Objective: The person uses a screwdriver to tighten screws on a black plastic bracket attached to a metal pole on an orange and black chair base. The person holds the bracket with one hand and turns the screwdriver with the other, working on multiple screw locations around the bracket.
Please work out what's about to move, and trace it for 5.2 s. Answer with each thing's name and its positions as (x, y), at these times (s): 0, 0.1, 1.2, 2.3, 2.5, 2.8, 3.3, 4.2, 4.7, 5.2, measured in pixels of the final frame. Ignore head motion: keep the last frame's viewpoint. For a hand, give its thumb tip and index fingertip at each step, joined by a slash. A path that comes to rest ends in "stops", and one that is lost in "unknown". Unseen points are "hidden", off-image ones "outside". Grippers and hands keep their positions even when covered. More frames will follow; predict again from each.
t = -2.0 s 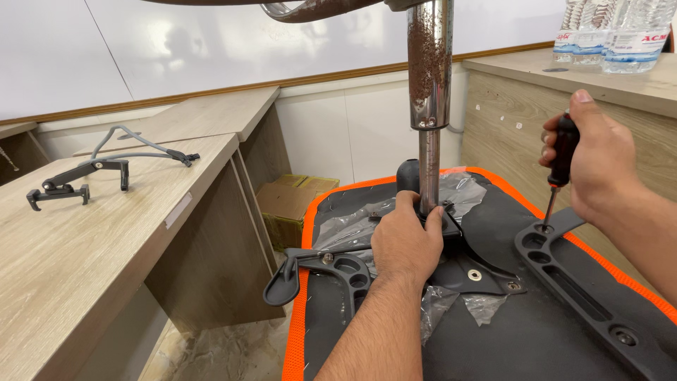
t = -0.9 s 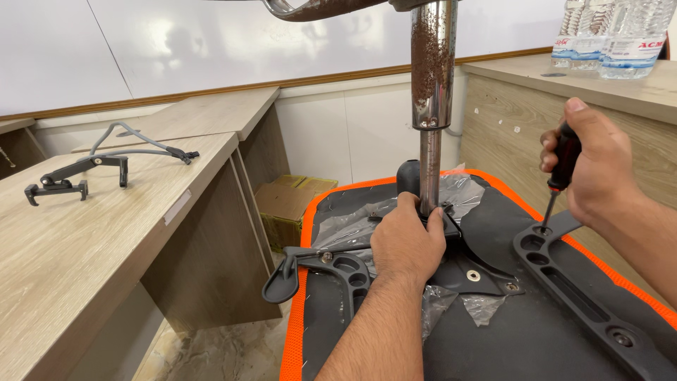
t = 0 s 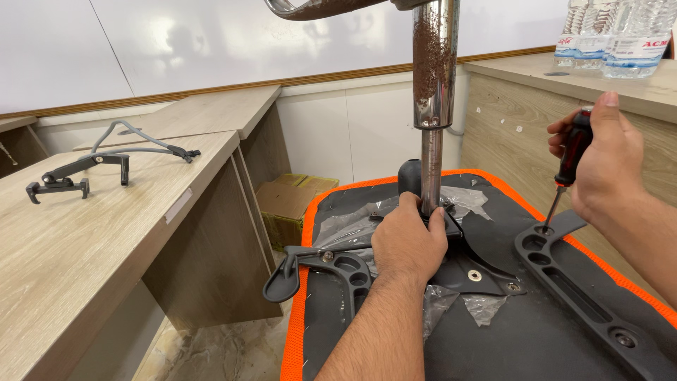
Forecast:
black and red screwdriver: (568, 169) (569, 169) (567, 171) (570, 171) (573, 172) (571, 170) (570, 170) (573, 167) (583, 152) (508, 218)
left hand: (439, 212)/(420, 213) (440, 213)/(420, 213) (439, 213)/(419, 214) (440, 213)/(420, 213) (440, 213)/(420, 213) (440, 213)/(420, 214) (438, 214)/(419, 213) (439, 214)/(419, 212) (469, 206)/(441, 180) (495, 245)/(475, 252)
right hand: (612, 95)/(575, 123) (619, 90)/(577, 120) (604, 95)/(586, 112) (623, 104)/(588, 124) (601, 102)/(597, 123) (622, 96)/(578, 126) (637, 101)/(586, 130) (630, 91)/(583, 118) (670, 76)/(612, 102) (548, 162)/(519, 178)

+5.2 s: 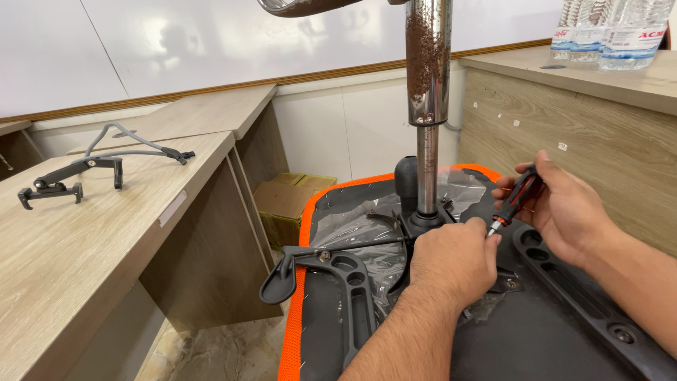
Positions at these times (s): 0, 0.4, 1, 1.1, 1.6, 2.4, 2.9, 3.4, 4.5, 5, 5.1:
black and red screwdriver: (509, 212) (512, 211) (581, 159) (581, 159) (580, 160) (566, 162) (570, 160) (567, 161) (561, 160) stops
left hand: (496, 239)/(476, 246) (498, 239)/(478, 246) (489, 244)/(468, 236) (488, 244)/(468, 237) (488, 245)/(468, 237) stops
right hand: (549, 154)/(519, 170) (534, 168)/(523, 181) (591, 114)/(608, 104) (587, 113)/(605, 109) (588, 120)/(602, 114) (561, 119)/(583, 113) (568, 116)/(564, 126) (567, 115)/(570, 124) (563, 124)/(560, 128) (565, 121)/(553, 121) (548, 132)/(556, 127)

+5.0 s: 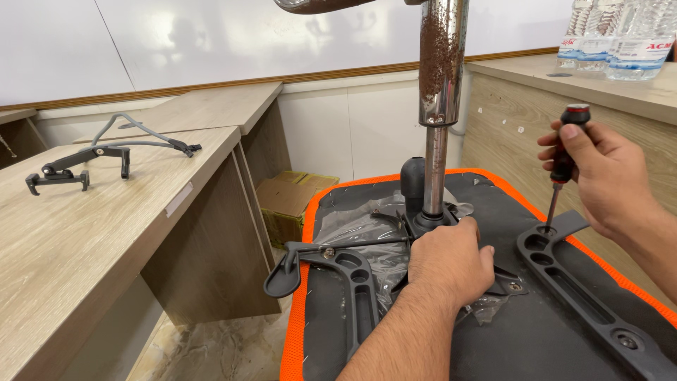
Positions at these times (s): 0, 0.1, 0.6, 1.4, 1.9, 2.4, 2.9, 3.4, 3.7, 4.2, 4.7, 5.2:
black and red screwdriver: (562, 168) (558, 168) (569, 167) (578, 169) (571, 167) stops
right hand: (568, 130)/(557, 129) (551, 140)/(559, 135) (585, 123)/(563, 128) (581, 123)/(583, 130) (576, 130)/(564, 135) (585, 125)/(572, 126) (567, 138)/(572, 143) (577, 133)/(560, 136) (568, 136)/(578, 135) (574, 129)/(562, 134) (585, 127)/(567, 131) (566, 133)/(569, 139)

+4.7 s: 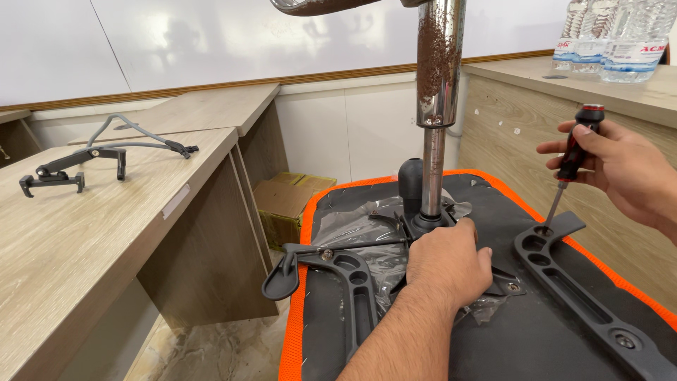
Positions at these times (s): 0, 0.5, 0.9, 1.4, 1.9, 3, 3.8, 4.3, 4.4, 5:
black and red screwdriver: (569, 166) (567, 167) (564, 166) (573, 167) (567, 166) (582, 173) (577, 172) (576, 168) (575, 168) (559, 168)
right hand: (581, 128)/(563, 132) (562, 134)/(566, 140) (571, 129)/(557, 139) (578, 128)/(568, 139) (568, 134)/(562, 140) (573, 115)/(579, 122) (566, 120)/(578, 139) (561, 113)/(560, 132) (559, 111)/(570, 131) (574, 94)/(554, 131)

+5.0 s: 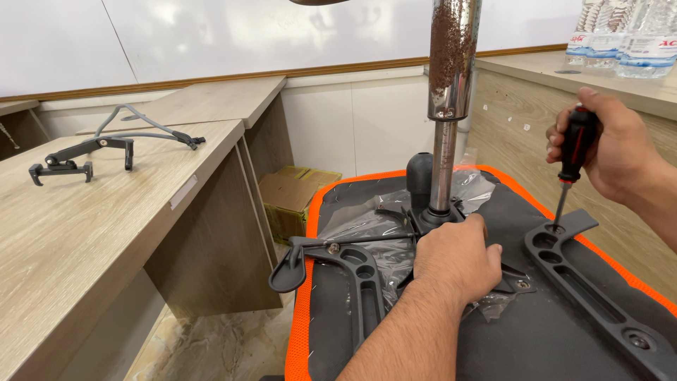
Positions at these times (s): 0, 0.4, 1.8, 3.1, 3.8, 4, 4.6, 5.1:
black and red screwdriver: (571, 165) (580, 167) (572, 167) (588, 169) (601, 170) (599, 169) (598, 172) (592, 171)
right hand: (589, 90)/(566, 127) (620, 86)/(595, 118) (586, 100)/(577, 119) (620, 95)/(598, 122) (644, 95)/(622, 129) (672, 84)/(637, 112) (646, 99)/(618, 127) (638, 103)/(612, 127)

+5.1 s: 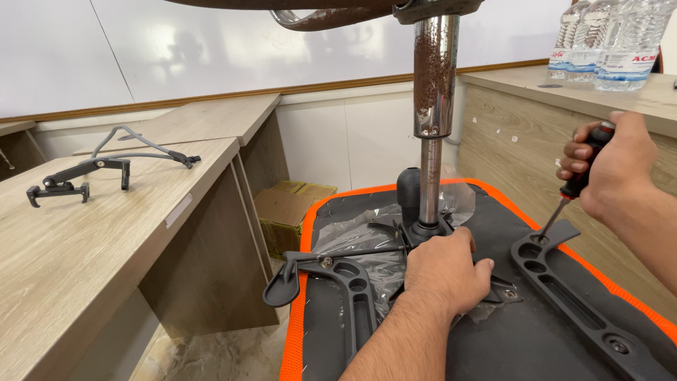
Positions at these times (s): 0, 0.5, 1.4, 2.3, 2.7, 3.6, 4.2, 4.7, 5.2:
black and red screwdriver: (577, 181) (574, 177) (569, 176) (553, 181) (558, 177) (564, 175) (564, 180) (570, 181) (567, 176)
right hand: (616, 116)/(592, 139) (616, 85)/(590, 132) (596, 115)/(582, 124) (577, 106)/(559, 131) (601, 109)/(567, 132) (613, 107)/(573, 129) (604, 112)/(588, 132) (585, 127)/(592, 143) (555, 170)/(572, 170)

